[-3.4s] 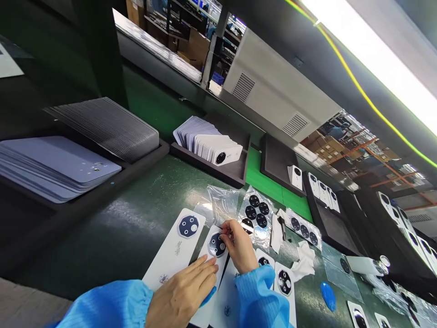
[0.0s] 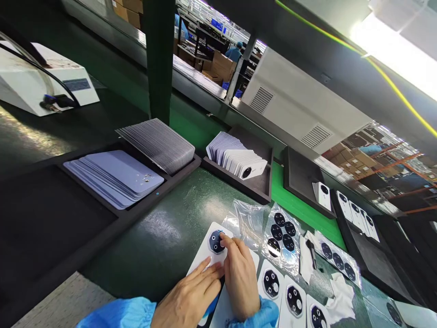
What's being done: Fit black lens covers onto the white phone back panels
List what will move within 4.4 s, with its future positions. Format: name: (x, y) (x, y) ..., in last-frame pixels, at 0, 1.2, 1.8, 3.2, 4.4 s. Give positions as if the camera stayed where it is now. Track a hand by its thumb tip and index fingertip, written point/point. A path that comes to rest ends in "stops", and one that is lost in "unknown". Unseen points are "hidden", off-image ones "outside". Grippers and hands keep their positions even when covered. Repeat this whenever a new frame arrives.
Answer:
round blue protective film: (217, 241) (217, 241) (217, 241) (218, 242) (246, 257)
left hand: (206, 284)/(227, 284) (223, 295)/(225, 281) (214, 286)/(224, 290) (218, 290)/(225, 279) (211, 285)/(229, 279)
right hand: (234, 255)/(218, 237) (226, 234)/(221, 231) (225, 230)/(221, 235) (219, 231)/(216, 232) (256, 251)/(249, 258)

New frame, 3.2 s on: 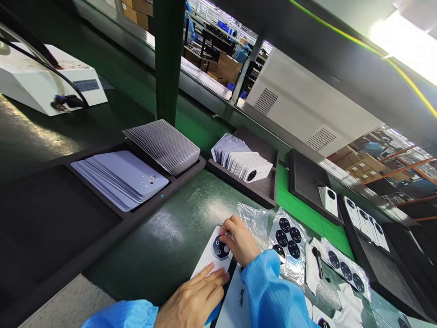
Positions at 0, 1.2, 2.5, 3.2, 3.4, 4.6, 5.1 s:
round blue protective film: (221, 247) (251, 266) hidden hidden hidden hidden hidden
bunch of blue protective films: (215, 311) (212, 310) (220, 306) (217, 305) stops
left hand: (223, 301)/(229, 288) (216, 294)/(234, 289) (219, 283)/(232, 293) (217, 282)/(227, 298) (215, 282)/(226, 298) (213, 279)/(226, 298) (211, 281)/(225, 300)
right hand: (223, 235)/(220, 237) (262, 260)/(254, 267) (233, 235)/(229, 240) (222, 236)/(217, 239) (227, 232)/(222, 239) (235, 248)/(222, 237) (234, 238)/(222, 236)

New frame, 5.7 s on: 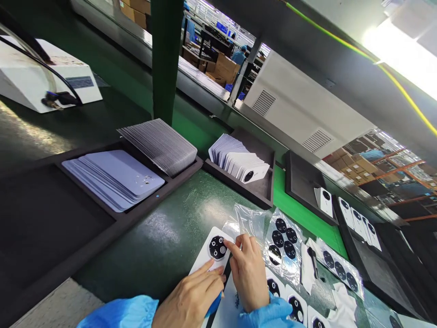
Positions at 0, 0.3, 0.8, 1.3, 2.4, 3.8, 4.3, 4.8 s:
round black lens cover: (274, 255) (274, 255) (274, 255) (274, 255) (274, 255) (274, 257) (273, 256) (287, 258)

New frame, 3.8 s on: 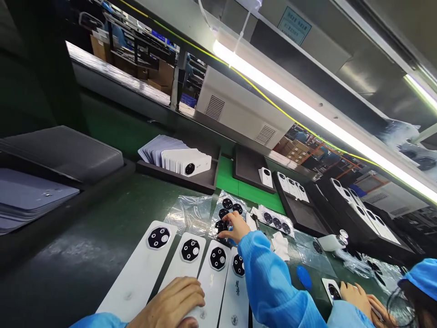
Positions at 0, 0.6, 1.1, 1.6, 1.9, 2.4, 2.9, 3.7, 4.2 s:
white phone back panel: (212, 287) (212, 287) (212, 287) (211, 297) (219, 293) (234, 262) (238, 245) stops
round black lens cover: (222, 228) (221, 227) (228, 223) (245, 286) (228, 310) (237, 284) (260, 249) (255, 240) (252, 242)
left hand: (195, 316)/(204, 302) (165, 276)/(177, 261) (208, 278)/(219, 248) (206, 282)/(221, 253) (211, 274)/(227, 251) (237, 255)/(232, 229) (240, 239)/(231, 222) (239, 236)/(232, 224) (240, 235)/(234, 224)
right hand: (219, 228)/(221, 221) (216, 228)/(218, 219) (228, 230)/(223, 218) (250, 299)/(242, 274) outside/(223, 295) (246, 308)/(228, 273) (260, 251)/(260, 235) (256, 243)/(255, 228) (254, 243)/(252, 230)

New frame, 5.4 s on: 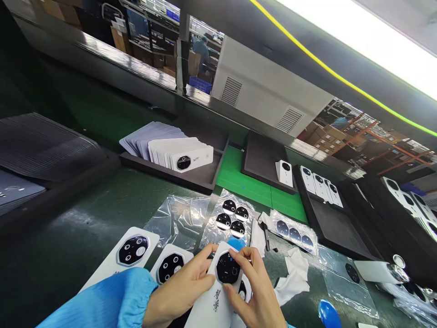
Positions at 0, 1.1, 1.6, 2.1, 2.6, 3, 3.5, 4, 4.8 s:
white phone back panel: (215, 299) (213, 304) (208, 311) (208, 308) (205, 311) (206, 312) (211, 326) outside (213, 323)
round black lens cover: (228, 268) (226, 273) (223, 277) (223, 272) (223, 274) (223, 277) (224, 291) (209, 301) (225, 285)
left hand: (225, 279)/(228, 249) (227, 263)/(227, 254) (228, 264)/(222, 269) (227, 259)/(225, 261) (232, 291)/(225, 264) (229, 291)/(226, 263) (227, 277)/(224, 278) (224, 278)/(206, 279) (228, 283)/(221, 277)
right hand: (233, 280)/(227, 251) (231, 284)/(225, 254) (223, 289)/(222, 258) (243, 278)/(241, 255) (239, 285)/(238, 263) (230, 290)/(237, 261) (236, 279)/(234, 292) (223, 280)/(230, 304) (237, 299)/(231, 297)

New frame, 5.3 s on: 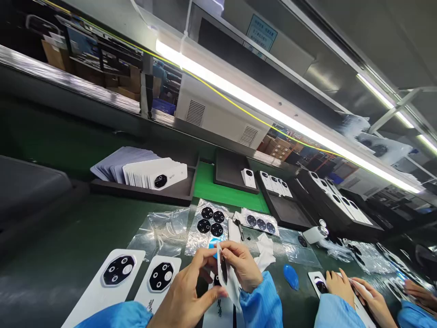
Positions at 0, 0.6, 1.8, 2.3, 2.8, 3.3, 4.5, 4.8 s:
white phone back panel: (226, 276) (225, 277) (153, 172) (154, 171) (169, 174) stops
white phone back panel: (152, 299) (152, 299) (152, 299) (152, 299) (152, 299) (150, 305) (177, 274) (191, 267)
round black lens cover: (224, 268) (223, 269) (156, 176) (162, 177) stops
round black lens cover: (203, 226) (203, 226) (203, 226) (203, 226) (203, 226) (204, 224) (211, 223) (231, 240)
left hand: (225, 285)/(219, 255) (223, 287)/(216, 259) (122, 237)/(130, 232) (80, 293)/(128, 249) (111, 298)/(145, 260) (140, 309)/(168, 264) (176, 255)/(179, 228) (190, 248)/(194, 223)
right hand: (223, 249)/(215, 249) (220, 250)/(212, 251) (176, 174)/(174, 176) (162, 173)/(162, 171) (192, 190)/(192, 186) (200, 223)/(201, 216) (211, 230)/(206, 216) (229, 247)/(228, 229)

